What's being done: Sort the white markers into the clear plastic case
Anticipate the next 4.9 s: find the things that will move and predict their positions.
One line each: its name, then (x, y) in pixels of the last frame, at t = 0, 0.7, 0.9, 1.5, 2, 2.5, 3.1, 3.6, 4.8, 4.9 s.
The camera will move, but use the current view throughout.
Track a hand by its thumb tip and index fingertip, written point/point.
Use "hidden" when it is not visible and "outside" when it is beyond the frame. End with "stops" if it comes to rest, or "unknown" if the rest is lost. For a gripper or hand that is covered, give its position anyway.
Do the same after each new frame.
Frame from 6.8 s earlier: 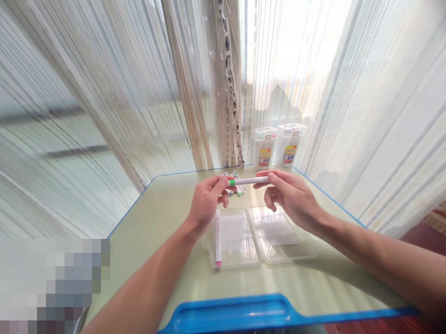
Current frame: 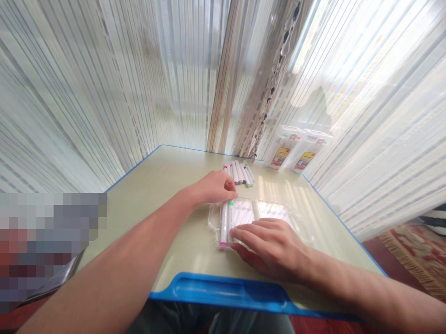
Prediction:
white marker with red band: (226, 172) (226, 172) (226, 172) (226, 172) (224, 171) (216, 172) (211, 165) (245, 158) (266, 188) (267, 188)
left hand: (235, 198)/(234, 199) (232, 199)/(234, 197) (232, 198)/(233, 197) (233, 200)/(233, 197) (228, 176)/(226, 180) (218, 178)/(218, 179) (205, 168)/(207, 170) (254, 172)/(250, 174) (272, 197)/(252, 192) (273, 199)/(252, 193)
right hand: (236, 247)/(231, 241) (233, 250)/(226, 230) (233, 253)/(226, 231) (234, 255)/(228, 240) (242, 260)/(247, 263) (247, 247)/(253, 251) (253, 238)/(250, 242) (262, 206)/(258, 201) (268, 193)/(273, 189) (268, 193)/(274, 190)

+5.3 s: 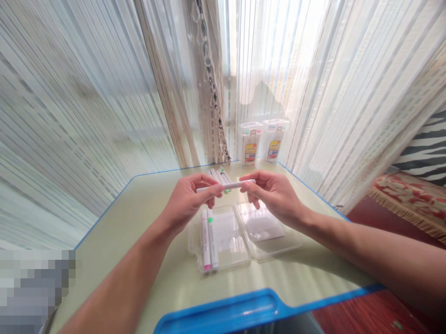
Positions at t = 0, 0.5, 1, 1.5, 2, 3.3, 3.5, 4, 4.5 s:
white marker with red band: (226, 186) (231, 174) (230, 173) (231, 173) (232, 178) stops
left hand: (226, 186)/(219, 190) (210, 175)/(214, 174) (208, 177)/(214, 172) (212, 176)/(214, 171) (221, 182)/(221, 179) (226, 189)/(225, 187) (226, 186)/(225, 192) (218, 177)/(221, 185) (221, 179)/(221, 188)
right hand: (240, 185)/(240, 184) (251, 171)/(244, 172) (253, 169)/(246, 170) (247, 175)/(245, 169) (245, 175)/(243, 177) (239, 188)/(240, 179) (241, 184)/(241, 178) (244, 179)/(242, 176) (241, 186)/(240, 178)

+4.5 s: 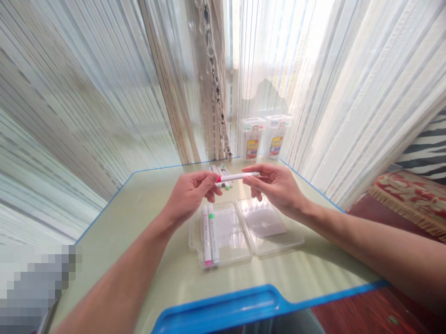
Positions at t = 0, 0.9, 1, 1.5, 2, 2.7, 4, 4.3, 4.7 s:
white marker with red band: (232, 177) (232, 172) (232, 172) (231, 173) (233, 178) (235, 185) (224, 182) (221, 188) (222, 194)
left hand: (222, 175)/(222, 184) (218, 172)/(218, 176) (217, 172)/(218, 176) (215, 172)/(217, 170) (209, 182)/(227, 176) (228, 199)/(232, 190) (213, 176)/(215, 179) (216, 177)/(218, 181) (219, 179)/(221, 184)
right hand: (242, 182)/(241, 174) (246, 174)/(244, 170) (246, 174)/(244, 170) (244, 174)/(244, 173) (241, 177)/(238, 175) (241, 181)/(237, 178) (241, 201)/(231, 178) (243, 222)/(225, 185) (245, 235)/(222, 191)

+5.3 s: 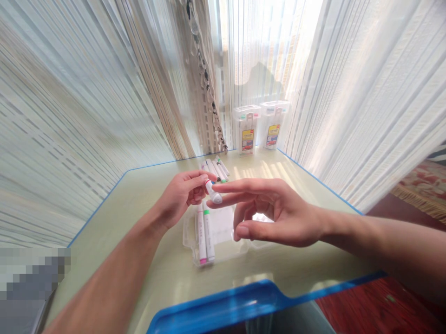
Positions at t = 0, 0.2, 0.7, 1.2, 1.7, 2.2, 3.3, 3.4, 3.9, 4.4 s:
white marker with red band: (213, 192) (212, 192) (219, 198) (224, 200) (218, 229) (219, 230) (218, 231) stops
left hand: (212, 178)/(217, 182) (212, 179)/(215, 182) (213, 179)/(216, 185) (216, 184)/(214, 194) (213, 193)/(213, 197) (216, 202)/(215, 203) (217, 202)/(214, 203) (217, 204)/(213, 203) (216, 197)/(210, 206) (204, 185)/(205, 185)
right hand: (238, 239)/(209, 191) (237, 240)/(209, 192) (231, 233)/(215, 206) (229, 228)/(220, 211) (230, 252)/(219, 239) (228, 258)/(216, 250) (227, 261)/(219, 253) (227, 263)/(218, 253) (227, 268)/(222, 254) (226, 265)/(218, 253)

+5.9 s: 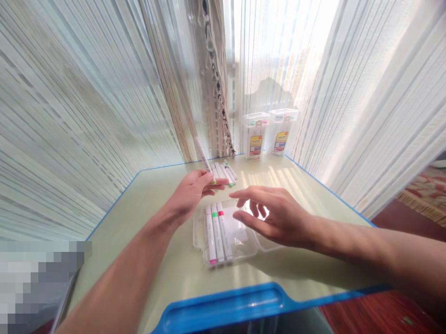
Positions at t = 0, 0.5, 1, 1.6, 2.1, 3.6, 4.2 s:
white marker with pale yellow band: (206, 162) (224, 176) (223, 178) (244, 183) (235, 173) (237, 181) (241, 183)
left hand: (216, 172)/(217, 179) (245, 197)/(242, 199) (228, 180)/(224, 181) (239, 190)/(230, 193) (221, 176)/(224, 174) (225, 179)/(224, 182) (239, 190)/(237, 190)
right hand: (237, 215)/(231, 201) (239, 202)/(232, 187) (247, 183)/(240, 183) (239, 189)/(246, 186) (256, 164)/(252, 171) (249, 170)/(248, 181) (239, 190)/(244, 187)

